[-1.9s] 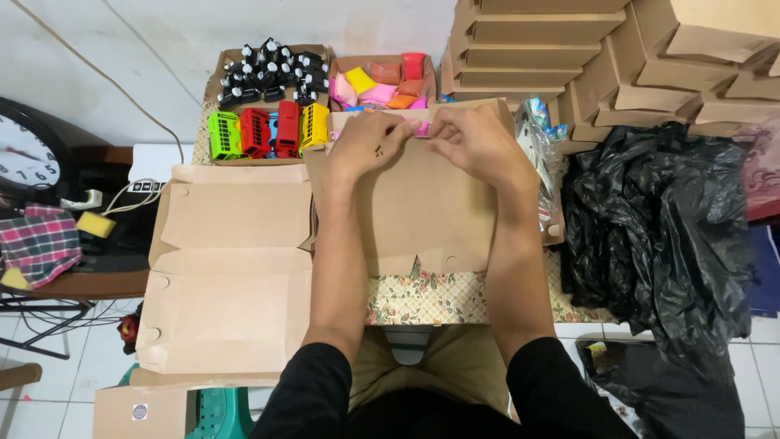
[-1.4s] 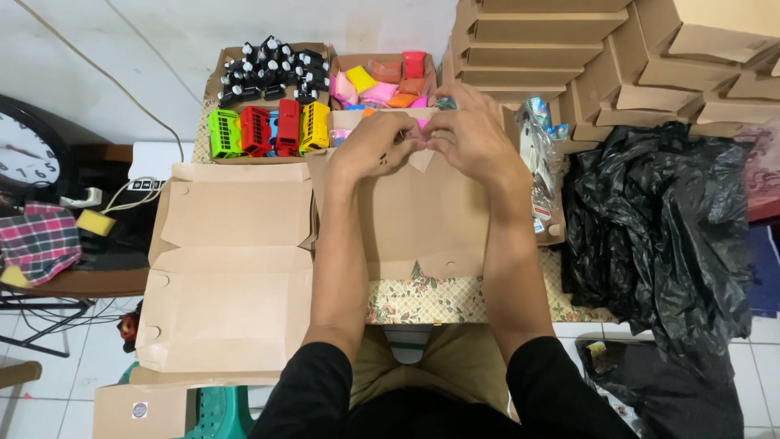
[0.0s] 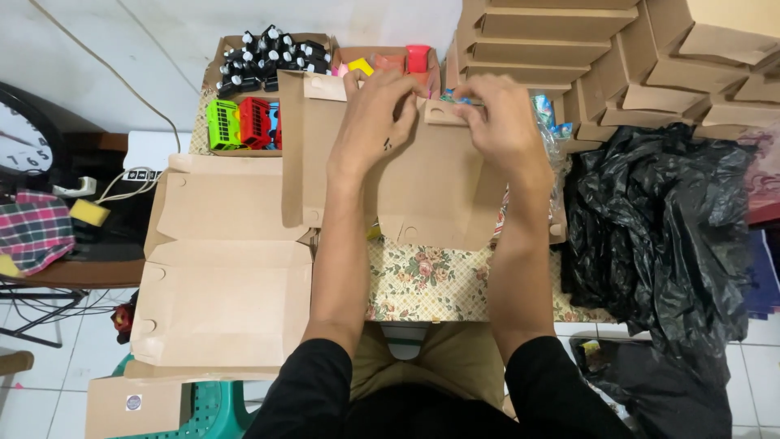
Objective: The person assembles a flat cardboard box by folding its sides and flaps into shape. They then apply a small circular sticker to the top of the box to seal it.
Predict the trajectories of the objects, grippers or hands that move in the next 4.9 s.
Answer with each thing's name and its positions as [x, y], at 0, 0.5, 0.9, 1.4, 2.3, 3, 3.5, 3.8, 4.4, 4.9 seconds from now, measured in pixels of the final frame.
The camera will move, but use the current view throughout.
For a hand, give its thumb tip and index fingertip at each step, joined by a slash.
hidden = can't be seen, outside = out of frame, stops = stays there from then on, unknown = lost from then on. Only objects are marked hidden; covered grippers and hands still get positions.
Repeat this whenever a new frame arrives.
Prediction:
brown cardboard box blank: [388, 168] [396, 176] [396, 165] [393, 158] [389, 151] [376, 141] [371, 143] [371, 143] [373, 132] [383, 104]
left hand: [411, 102]/[417, 97] [423, 102]/[420, 95] [439, 107]/[436, 104] [441, 97]/[432, 96] [464, 86]/[467, 77] [464, 79]/[462, 77] [466, 86]/[462, 85] [467, 83]/[467, 82] [461, 89]/[454, 30] [365, 56]/outside
right hand: [462, 111]/[457, 95] [450, 112]/[449, 110] [448, 109]/[456, 108] [462, 109]/[464, 101] [473, 90]/[475, 90] [467, 100]/[473, 64] [477, 90]/[475, 87] [478, 84]/[480, 86] [468, 87]/[471, 82] [477, 68]/[487, 34]

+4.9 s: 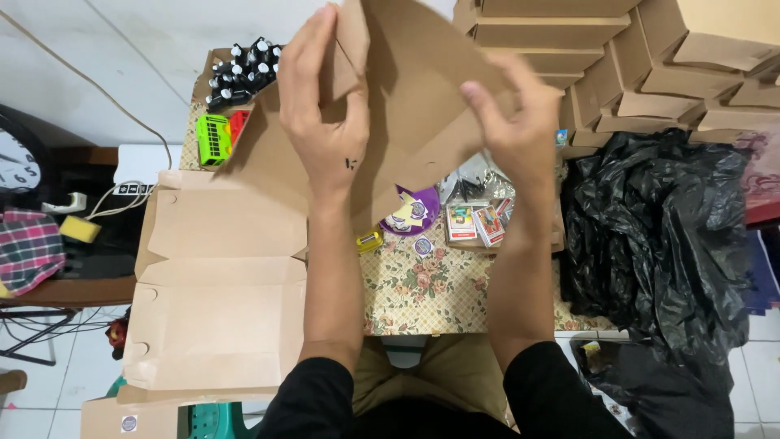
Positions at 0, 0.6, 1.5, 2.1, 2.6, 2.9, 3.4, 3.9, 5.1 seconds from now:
brown cardboard box blank: [372, 128] [403, 161] [384, 189] [383, 193] [382, 195] [380, 202] [379, 197] [378, 199] [391, 188]
left hand: [351, 80]/[331, 22] [323, 93]/[313, 43] [352, 88]/[337, 66] [449, 119]/[422, 113] [418, 113]/[436, 102] [422, 106]/[421, 102] [404, 87]/[409, 85] [418, 96]/[418, 86] [405, 104]/[397, 79]
right hand: [466, 88]/[475, 55] [495, 87]/[499, 56] [446, 114]/[444, 86] [437, 132]/[433, 101] [431, 115]/[423, 103] [437, 111]/[435, 110] [451, 92]/[443, 77] [422, 133]/[421, 127] [423, 142]/[421, 134]

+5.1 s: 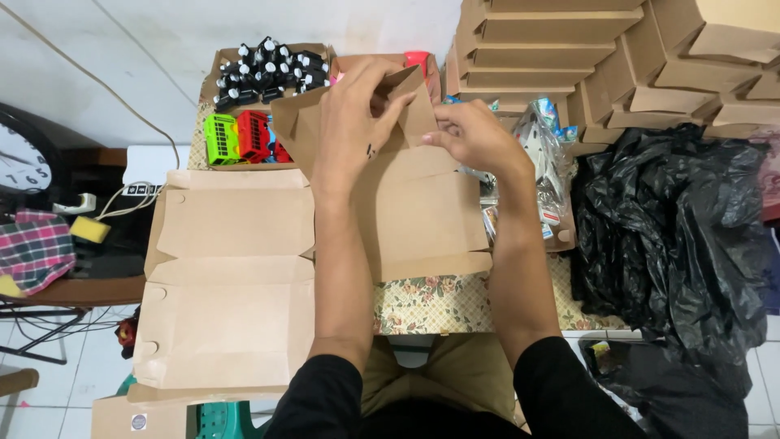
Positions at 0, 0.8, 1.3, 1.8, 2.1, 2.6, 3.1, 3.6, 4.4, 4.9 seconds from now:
brown cardboard box blank: [396, 185] [388, 182] [387, 182] [390, 191] [390, 201] [377, 215] [377, 210] [379, 192] [367, 187] [365, 193]
left hand: [410, 100]/[402, 75] [381, 80]/[372, 65] [396, 88]/[389, 58] [382, 81]/[387, 70] [408, 108]/[402, 60] [450, 223]/[449, 214] [463, 228]/[444, 227] [453, 217]/[439, 199] [430, 198]/[431, 169] [426, 194]/[440, 185]
right hand: [428, 139]/[426, 131] [442, 151]/[426, 141] [430, 147]/[428, 142] [450, 166]/[444, 139] [447, 207]/[448, 185] [448, 196]/[452, 171] [450, 204]/[442, 179] [446, 203]/[447, 182] [430, 200]/[430, 186] [430, 203]/[427, 192]

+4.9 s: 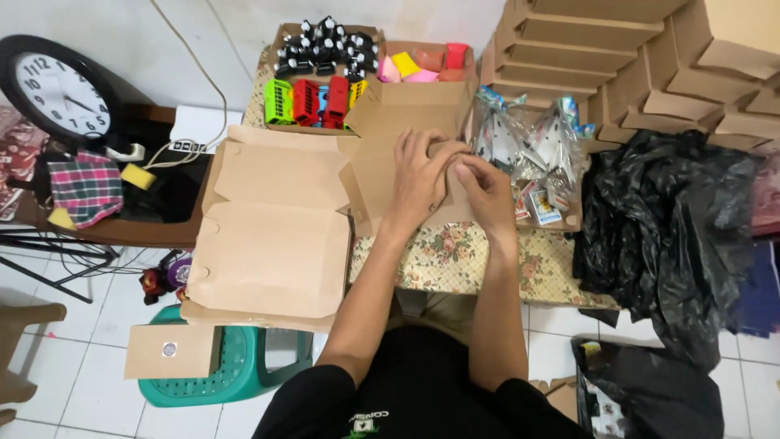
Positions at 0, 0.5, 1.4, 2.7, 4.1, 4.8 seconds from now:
brown cardboard box blank: [405, 152] [410, 154] [411, 148] [411, 152] [439, 183] [457, 191]
left hand: [457, 156]/[468, 151] [454, 145]/[467, 130] [455, 134]/[460, 116] [473, 168]/[471, 161] [347, 121]/[343, 117] [401, 131]/[399, 97]
right hand: [457, 169]/[455, 160] [460, 168]/[458, 169] [476, 164]/[475, 153] [536, 180]/[485, 168] [497, 174]/[510, 156] [530, 120]/[551, 96]

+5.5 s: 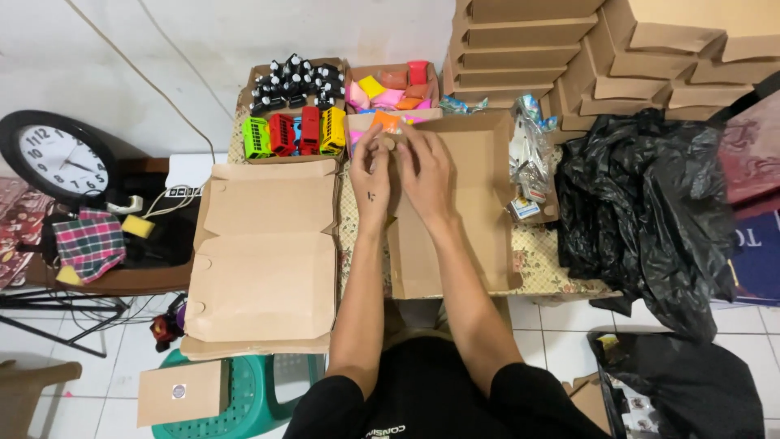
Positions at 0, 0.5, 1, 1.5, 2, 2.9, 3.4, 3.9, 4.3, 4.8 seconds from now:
brown cardboard box blank: [451, 201] [432, 202] [430, 207] [428, 205] [428, 205] [421, 211] [415, 209] [441, 213] [441, 216] [450, 220]
left hand: [384, 148]/[380, 125] [370, 140]/[375, 130] [369, 142]/[367, 137] [361, 137]/[362, 134] [372, 144]/[369, 119] [350, 148]/[359, 135] [350, 154]/[363, 133] [380, 156]/[399, 138] [373, 155]/[363, 139] [397, 151]/[391, 144]
right hand: [401, 146]/[394, 123] [482, 137]/[513, 118] [491, 146]/[499, 130] [498, 149]/[504, 127] [491, 145]/[516, 113] [474, 151]/[471, 124] [467, 138]/[467, 127] [385, 155]/[395, 132] [393, 156]/[391, 141] [411, 154]/[437, 142]

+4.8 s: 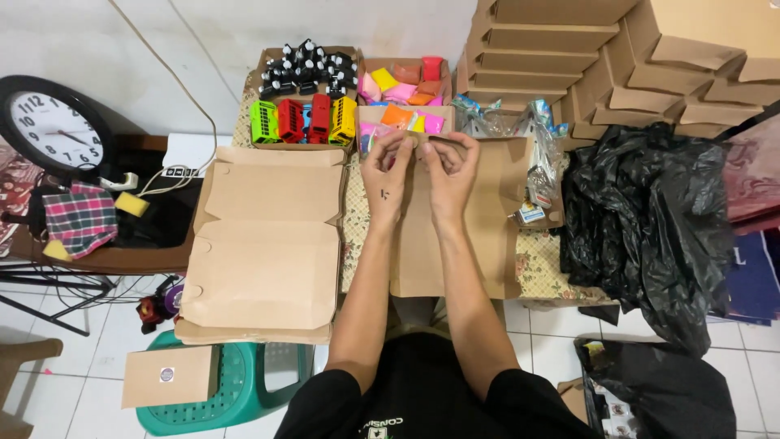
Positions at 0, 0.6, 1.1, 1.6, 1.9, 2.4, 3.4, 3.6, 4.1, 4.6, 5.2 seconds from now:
left hand: [413, 140]/[406, 132] [422, 139]/[415, 129] [429, 137]/[423, 129] [425, 138]/[420, 129] [423, 140]/[419, 132] [422, 139]/[416, 131] [420, 142]/[420, 137] [421, 145]/[420, 138] [415, 143]/[419, 144] [409, 135]/[413, 124] [399, 132]/[419, 123]
right hand: [427, 144]/[453, 133] [426, 146]/[433, 139] [439, 142]/[444, 136] [438, 140]/[441, 133] [438, 143]/[441, 135] [436, 142]/[439, 134] [428, 148]/[428, 137] [423, 149]/[425, 137] [426, 145]/[430, 132] [416, 150]/[413, 143] [415, 141]/[417, 146]

